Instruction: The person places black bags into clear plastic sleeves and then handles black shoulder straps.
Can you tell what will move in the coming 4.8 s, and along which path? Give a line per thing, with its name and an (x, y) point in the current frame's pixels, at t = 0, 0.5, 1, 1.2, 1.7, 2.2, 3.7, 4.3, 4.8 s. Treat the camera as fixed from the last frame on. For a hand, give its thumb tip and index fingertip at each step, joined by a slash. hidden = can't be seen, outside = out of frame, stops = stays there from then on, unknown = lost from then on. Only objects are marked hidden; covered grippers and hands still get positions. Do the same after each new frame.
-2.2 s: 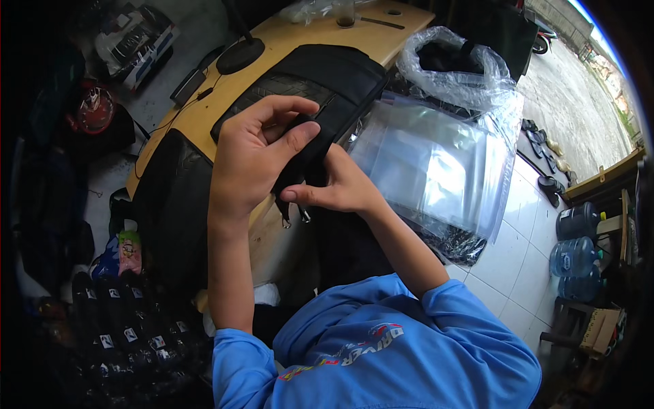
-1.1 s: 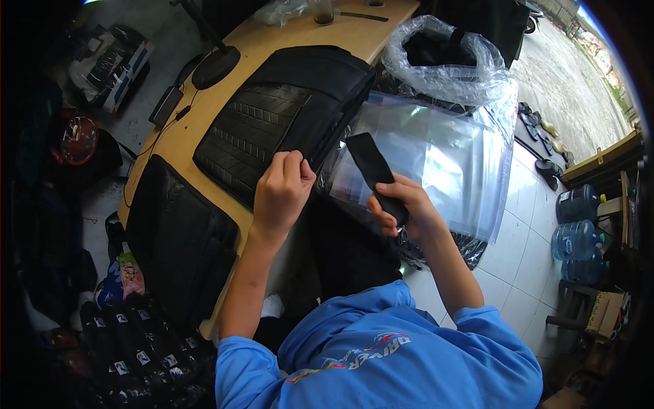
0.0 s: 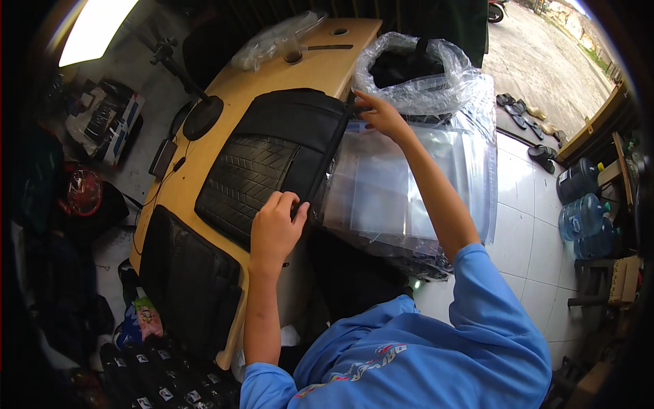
black laptop bag with chevron stitching: (274, 158) (281, 169) (278, 172) (275, 173) (273, 175) (275, 173) (268, 168) stops
clear plastic sleeve: hidden hidden hidden hidden hidden hidden (489, 108) (403, 131) (376, 166)
left hand: (301, 202)/(294, 199) (312, 86)/(313, 78) (309, 95)/(310, 92) (311, 89)/(310, 84) (303, 86)/(302, 82) (313, 99)/(319, 91) (434, 208)/(437, 189) (395, 163)/(398, 159) (346, 191)/(355, 188)
right hand: (360, 108)/(355, 93) (338, 89)/(335, 86) (333, 164)/(326, 156) (317, 238)/(310, 226) (308, 268)/(299, 252) (312, 260)/(313, 246) (519, 101)/(506, 96) (400, 161)/(398, 166) (413, 111)/(397, 119)

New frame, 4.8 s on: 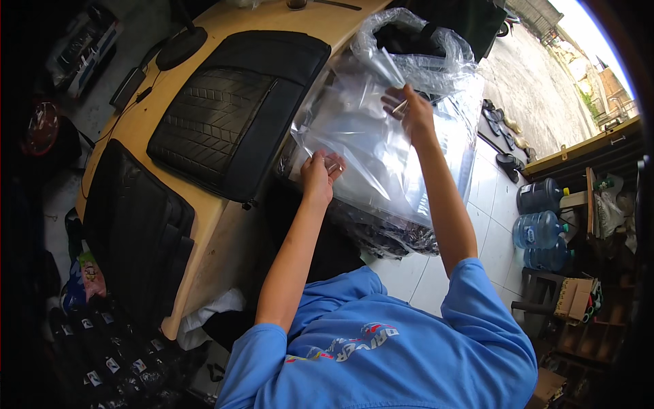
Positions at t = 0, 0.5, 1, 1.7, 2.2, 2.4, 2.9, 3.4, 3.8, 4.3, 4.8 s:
clear plastic sleeve: (356, 128) (472, 61) (554, 118) (507, 104) (482, 82) (313, 90) (114, 224) (120, 18) (115, 169) (150, 145) (145, 151)
left hand: (316, 149)/(326, 147) (382, 169)/(370, 145) (361, 153)/(358, 133) (366, 168)/(364, 152) (335, 76)/(345, 76) unknown
right hand: (408, 82)/(389, 86) (528, 35)/(516, 24) unknown

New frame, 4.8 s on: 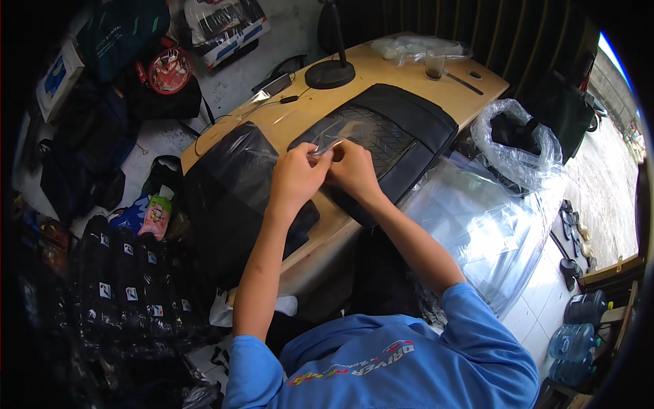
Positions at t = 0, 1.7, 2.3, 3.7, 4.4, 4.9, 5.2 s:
black laptop bag with chevron stitching: (378, 145) (384, 158) (448, 227) (442, 219) (439, 192) stops
clear plastic sleeve: (296, 148) (295, 157) (273, 160) (316, 144) (323, 144) (319, 148) (310, 152)
left hand: (327, 147)/(314, 146) (299, 129)/(294, 128) (310, 142)/(307, 135) (380, 155)/(381, 151) (342, 189)/(342, 179) (344, 196)/(341, 187) (340, 202)/(341, 193)
right hand: (318, 155)/(330, 156) (428, 127)/(441, 114) (539, 242)/(532, 215) (514, 241)/(508, 225) (511, 218)/(502, 213) (508, 222)/(498, 213) (506, 226)/(496, 218)

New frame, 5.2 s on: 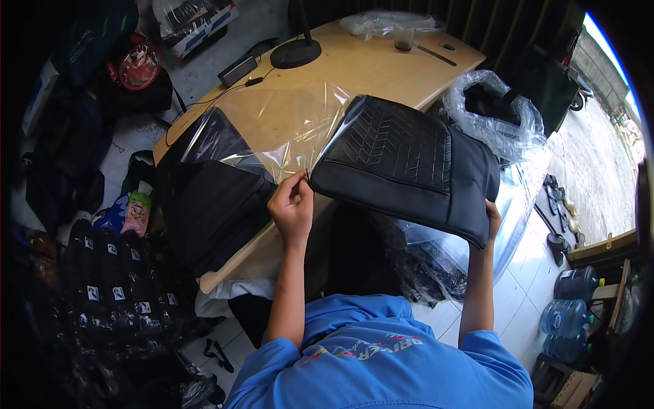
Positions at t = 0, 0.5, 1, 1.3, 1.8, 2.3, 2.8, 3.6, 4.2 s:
black laptop bag with chevron stitching: (409, 166) (409, 168) (409, 171) (415, 172) (414, 176) (417, 169) (418, 155) (424, 161) (412, 161)
clear plastic sleeve: (271, 131) (273, 129) (276, 127) (279, 126) (292, 121) (287, 123) (286, 126) (307, 119) (326, 92)
left hand: (304, 179)/(305, 170) (301, 179)/(302, 171) (304, 184)/(305, 174) (306, 180)/(308, 168) (331, 180)/(338, 168) (380, 65)/(369, 66) (384, 75)/(374, 84) (383, 73)/(379, 70) (352, 132)/(356, 128)
right hand: (486, 199)/(475, 191) (483, 203)/(479, 192) (476, 209)/(470, 201) (479, 213)/(474, 203) (470, 224)/(476, 208) (465, 219)/(470, 196) (478, 179)/(476, 159) (481, 191)/(473, 184) (450, 210)/(458, 195)

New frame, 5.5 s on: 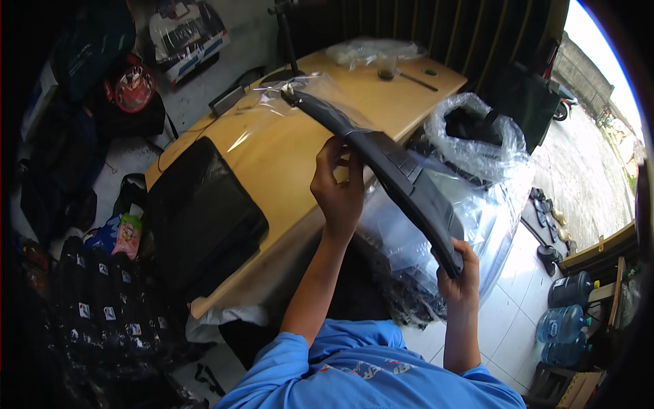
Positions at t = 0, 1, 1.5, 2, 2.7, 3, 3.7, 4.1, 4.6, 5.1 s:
black laptop bag with chevron stitching: (393, 172) (351, 199) (358, 198) (362, 187) (370, 183) (375, 185) (379, 182) (375, 182) (405, 182) (387, 177)
clear plastic sleeve: (296, 107) (327, 117) (328, 120) (338, 105) (311, 117) (315, 123) (312, 130) (313, 133) (310, 133) (311, 143)
left hand: (351, 150)/(341, 132) (380, 142)/(384, 139) (391, 142)/(390, 139) (340, 108)/(336, 107) (307, 146)/(307, 145) (319, 158)/(319, 156) (326, 165)/(316, 151) (352, 153)/(351, 153) (393, 93)/(397, 89) (407, 96)/(397, 106)
right hand: (455, 236)/(441, 231) (392, 263)/(373, 265) (409, 232)/(410, 220) (420, 214)/(415, 207) (446, 197)/(433, 193) (415, 221)/(407, 212) (414, 216)/(408, 204) (407, 211)/(401, 204) (430, 213)/(427, 191) (433, 207)/(421, 197)

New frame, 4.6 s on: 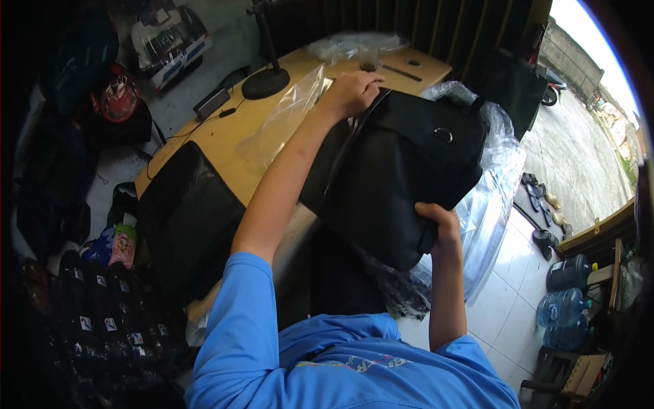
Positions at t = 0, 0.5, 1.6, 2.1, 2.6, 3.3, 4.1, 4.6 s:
black laptop bag with chevron stitching: (393, 172) (376, 168) (430, 33) (386, 117) (388, 177) (388, 195) (369, 191) (353, 176)
clear plastic sleeve: (296, 128) (299, 138) (317, 93) (269, 88) (315, 119) (313, 138) (306, 132) (306, 138)
left hand: (378, 83)/(383, 80) (393, 86)/(383, 97) (342, 67)/(340, 37) (352, 59)/(376, 53) (305, 127)/(285, 120) (276, 140)/(242, 130) (401, 114)/(392, 115) (410, 114)/(399, 125)
right hand: (420, 202)/(416, 180) (423, 196)/(411, 187) (539, 48)/(505, 29) (492, 164)/(489, 134) (447, 203)/(438, 193) (454, 216)/(439, 208) (437, 210)/(426, 202) (425, 186)/(415, 181)

